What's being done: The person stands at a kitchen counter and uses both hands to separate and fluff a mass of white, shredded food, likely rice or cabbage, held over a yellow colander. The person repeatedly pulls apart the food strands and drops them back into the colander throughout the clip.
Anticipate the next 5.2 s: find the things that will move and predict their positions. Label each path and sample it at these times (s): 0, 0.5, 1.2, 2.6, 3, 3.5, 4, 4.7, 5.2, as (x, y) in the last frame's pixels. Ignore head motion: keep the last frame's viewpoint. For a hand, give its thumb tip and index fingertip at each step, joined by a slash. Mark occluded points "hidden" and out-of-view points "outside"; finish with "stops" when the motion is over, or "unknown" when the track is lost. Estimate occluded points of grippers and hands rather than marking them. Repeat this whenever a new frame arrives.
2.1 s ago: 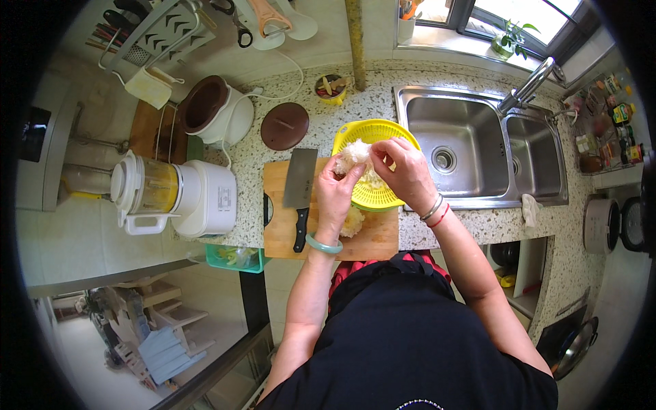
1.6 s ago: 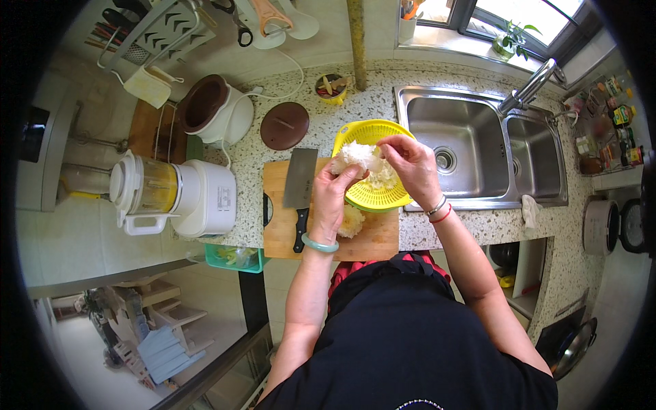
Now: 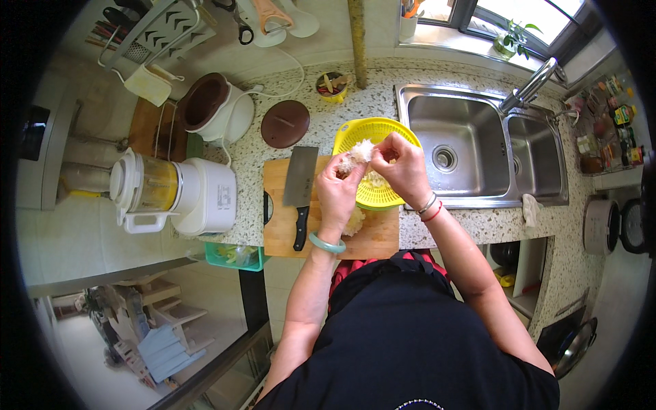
right hand: (373, 154)/(380, 153) (373, 159)/(380, 153) (387, 146)/(382, 143) (380, 153)/(386, 152) (387, 148)/(388, 145) (378, 155)/(379, 145) (376, 156)/(384, 153) (392, 144)/(389, 141) (382, 153)/(385, 144)

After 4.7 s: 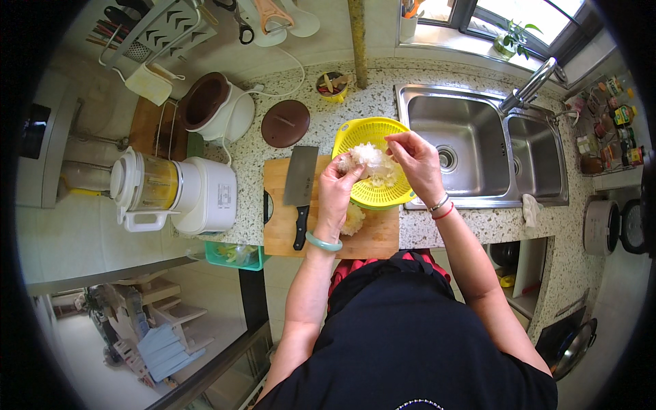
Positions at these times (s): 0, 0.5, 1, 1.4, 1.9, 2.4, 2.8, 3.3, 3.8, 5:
right hand: (392, 144)/(389, 141) (382, 153)/(385, 143) (377, 160)/(383, 156) (379, 159)/(386, 156) (388, 154)/(391, 153) (392, 146)/(393, 143) (377, 159)/(381, 148) (379, 157)/(386, 153) (387, 152)/(390, 153) (384, 162)/(390, 160)

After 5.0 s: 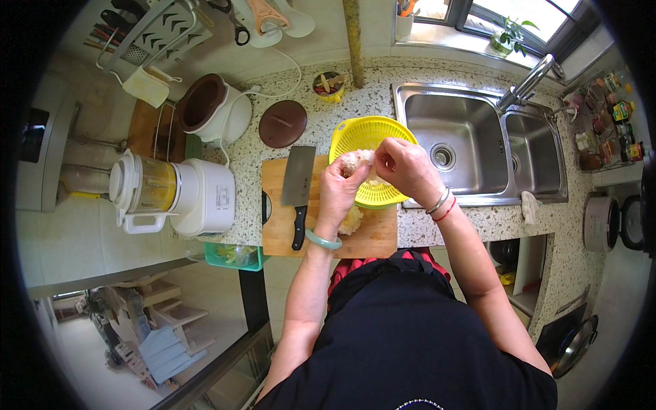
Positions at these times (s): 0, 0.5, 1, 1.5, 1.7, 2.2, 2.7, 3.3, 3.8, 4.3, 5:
right hand: (380, 160)/(387, 158) (378, 161)/(378, 153) (379, 157)/(385, 154) (384, 148)/(386, 145) (382, 148)/(385, 141) (375, 157)/(382, 152) (377, 154)/(383, 152) (380, 146)/(381, 140) (374, 157)/(380, 154) (379, 152)/(382, 150) (374, 154)/(378, 144)

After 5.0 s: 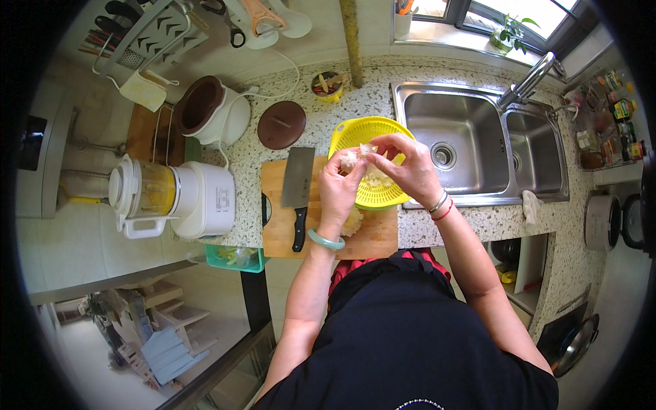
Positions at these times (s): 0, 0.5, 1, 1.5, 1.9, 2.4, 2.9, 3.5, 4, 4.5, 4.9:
left hand: (367, 159)/(362, 152) (368, 161)/(365, 152) (370, 162)/(366, 157) (356, 166)/(361, 150) (363, 163)/(365, 148) (358, 161)/(355, 148) (360, 161)/(352, 148) (353, 161)/(351, 149) (361, 158)/(349, 145) stops
right hand: (373, 156)/(377, 145) (374, 156)/(382, 154) (377, 155)/(382, 152) (390, 144)/(391, 140) (379, 156)/(381, 144) (378, 158)/(382, 152) (380, 155)/(383, 151) (384, 149)/(388, 144) (378, 156)/(381, 151) (386, 149)/(384, 144) (383, 147)/(384, 135)

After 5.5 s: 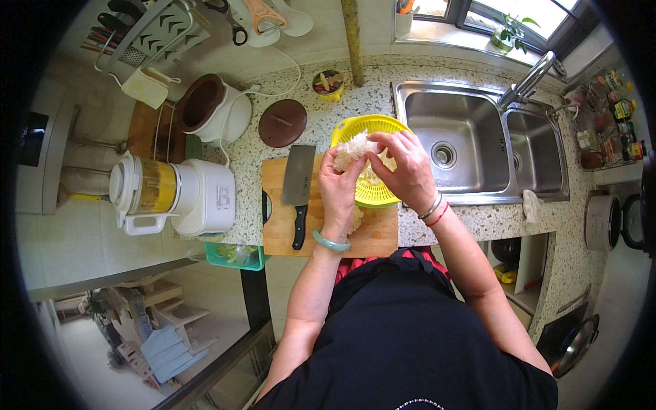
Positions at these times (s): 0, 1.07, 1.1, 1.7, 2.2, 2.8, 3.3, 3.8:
right hand: (375, 154)/(377, 145) (387, 144)/(389, 138) (385, 145)/(388, 138) (376, 153)/(379, 147) (378, 152)/(382, 147) (386, 142)/(387, 136) (379, 153)/(381, 147) (387, 143)/(386, 137)

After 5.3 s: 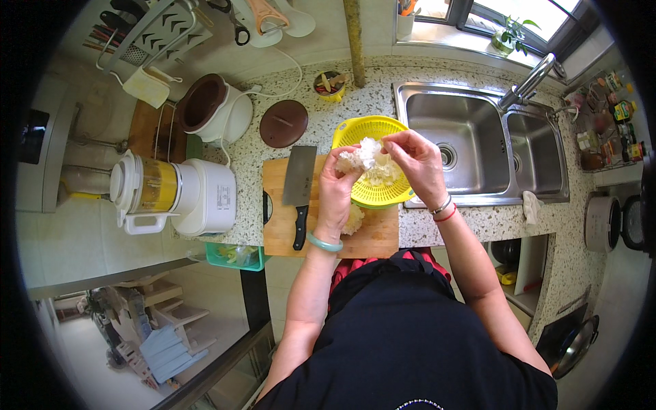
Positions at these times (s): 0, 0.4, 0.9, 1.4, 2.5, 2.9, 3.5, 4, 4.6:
left hand: (364, 165)/(356, 148) (361, 164)/(358, 142) (355, 162)/(364, 146) (349, 165)/(360, 147) (355, 165)/(363, 147) (358, 165)/(363, 147) (363, 159)/(366, 147) stops
right hand: (388, 145)/(386, 143) (385, 143)/(384, 135) (383, 150)/(382, 144) (389, 141)/(388, 145) (389, 146)/(389, 142) (386, 148)/(382, 142) (387, 147)/(392, 141) (378, 156)/(383, 149) (385, 150)/(388, 146)

